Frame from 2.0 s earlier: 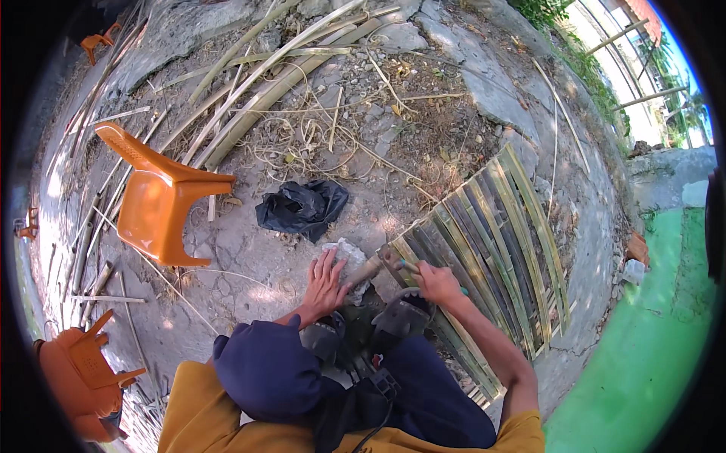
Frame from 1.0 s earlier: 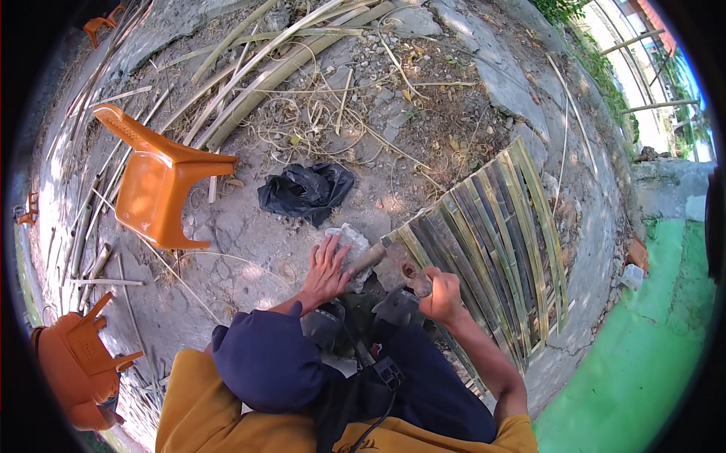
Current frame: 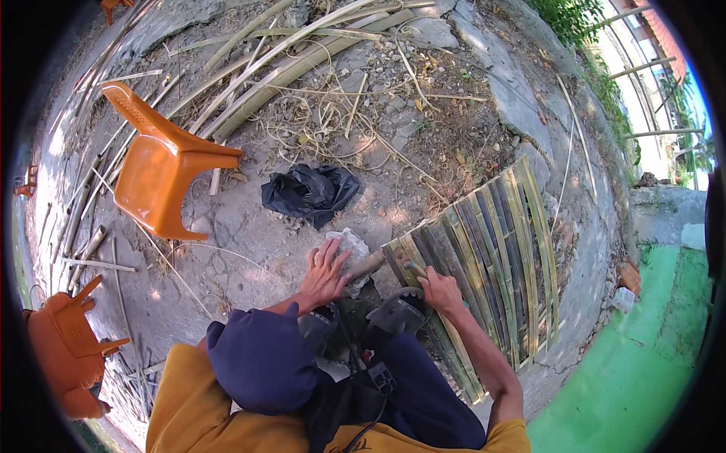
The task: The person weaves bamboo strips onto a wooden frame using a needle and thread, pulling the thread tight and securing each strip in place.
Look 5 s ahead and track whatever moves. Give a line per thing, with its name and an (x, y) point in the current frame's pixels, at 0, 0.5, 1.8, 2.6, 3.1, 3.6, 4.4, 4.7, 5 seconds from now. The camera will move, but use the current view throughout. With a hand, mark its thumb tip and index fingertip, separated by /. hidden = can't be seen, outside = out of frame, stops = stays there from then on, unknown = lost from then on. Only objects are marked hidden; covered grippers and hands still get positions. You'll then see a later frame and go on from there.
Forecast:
hammer with teal-wrapped wooden handle: (416, 272) (408, 291) (404, 236) (430, 277) (426, 278) (425, 272) (435, 268) (427, 273) (421, 287)
right hand: (418, 283)/(424, 277) (412, 288)/(418, 282) (391, 257)/(403, 241) (430, 282)/(434, 269) (423, 283)/(416, 270) (425, 276)/(423, 266) (432, 276)/(441, 280) (423, 280)/(429, 286) (415, 292)/(424, 282)

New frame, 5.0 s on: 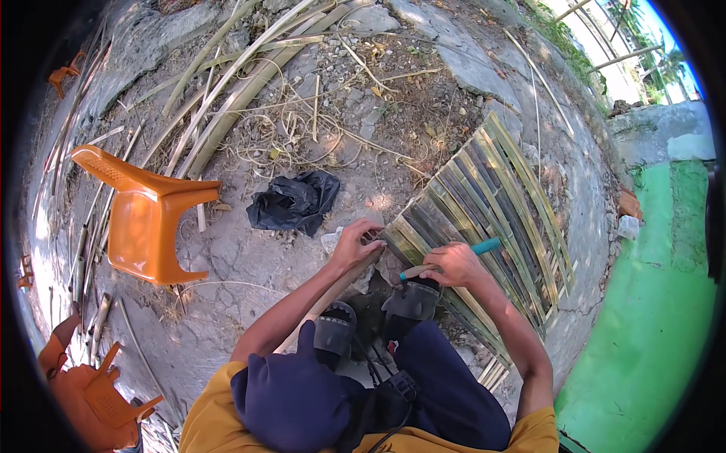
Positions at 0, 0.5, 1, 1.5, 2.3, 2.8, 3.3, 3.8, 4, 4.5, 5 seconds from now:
hammer with teal-wrapped wooden handle: (429, 267) (423, 253) (424, 255) (440, 242) (419, 243) (418, 268) (420, 248) (418, 255) (421, 242) (433, 224) (460, 255)
left hand: (383, 243)/(383, 226) (374, 237)/(381, 227) (374, 235)/(382, 227) (374, 221)/(375, 218) (371, 250)/(368, 239) (370, 248)/(363, 239) stops
right hand: (424, 273)/(430, 262) (421, 264)/(426, 252) (421, 260)/(425, 248) (439, 253)/(439, 252) (425, 249)/(430, 245) (421, 266)/(425, 259) (425, 256)/(428, 252) (418, 260)/(424, 253) (422, 249)/(427, 243) (432, 244)/(434, 238) (445, 258)/(449, 251)

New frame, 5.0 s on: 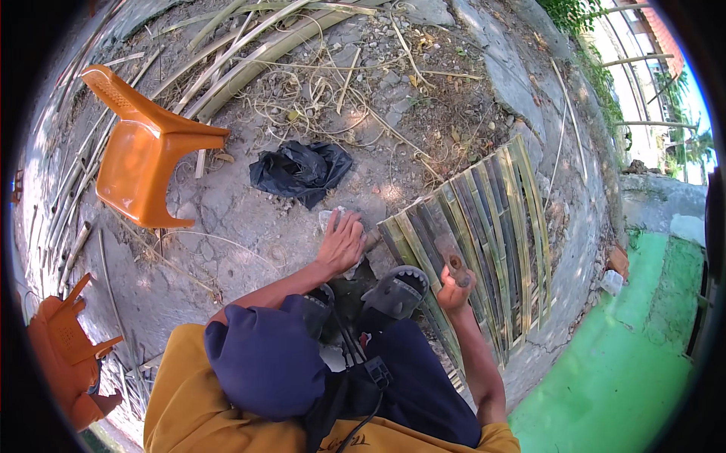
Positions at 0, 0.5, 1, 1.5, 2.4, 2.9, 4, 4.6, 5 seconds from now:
hammer with teal-wrapped wooden handle: (456, 267) (417, 256) (419, 261) (425, 243) (452, 297) (455, 282) (446, 251) (431, 245) (430, 245)
left hand: (365, 235)/(361, 225) (362, 238)/(363, 219) (359, 246)/(357, 223) (356, 246)/(360, 222) (377, 247)/(375, 228) (385, 250)/(381, 232) stops
right hand: (441, 266)/(446, 260) (421, 270)/(424, 271) (417, 264)/(420, 253) (422, 254)/(422, 242) (447, 302)/(457, 299) (451, 288)/(460, 286) (446, 261)/(443, 264) (434, 254)/(435, 254) (436, 251)/(437, 252)

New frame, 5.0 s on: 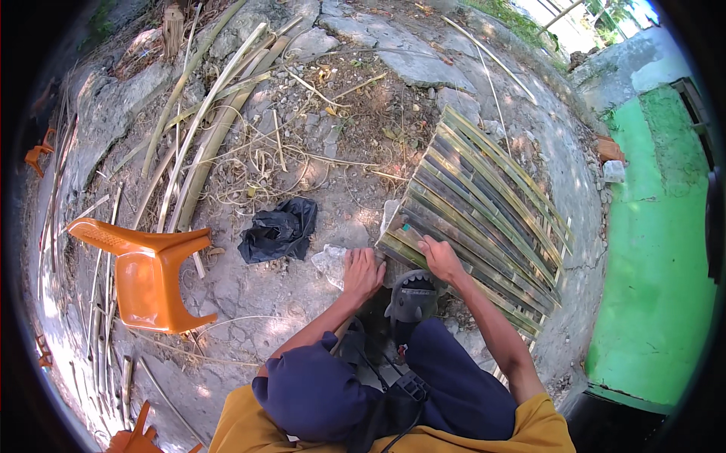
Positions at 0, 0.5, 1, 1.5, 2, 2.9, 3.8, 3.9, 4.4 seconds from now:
left hand: (384, 261)/(370, 251) (381, 260)/(369, 249) (374, 259)/(361, 247) (375, 257)/(362, 246) (374, 259)/(360, 249) (371, 267)/(350, 245) (364, 273)/(316, 249) (364, 274)/(320, 249) (363, 271)/(321, 245)

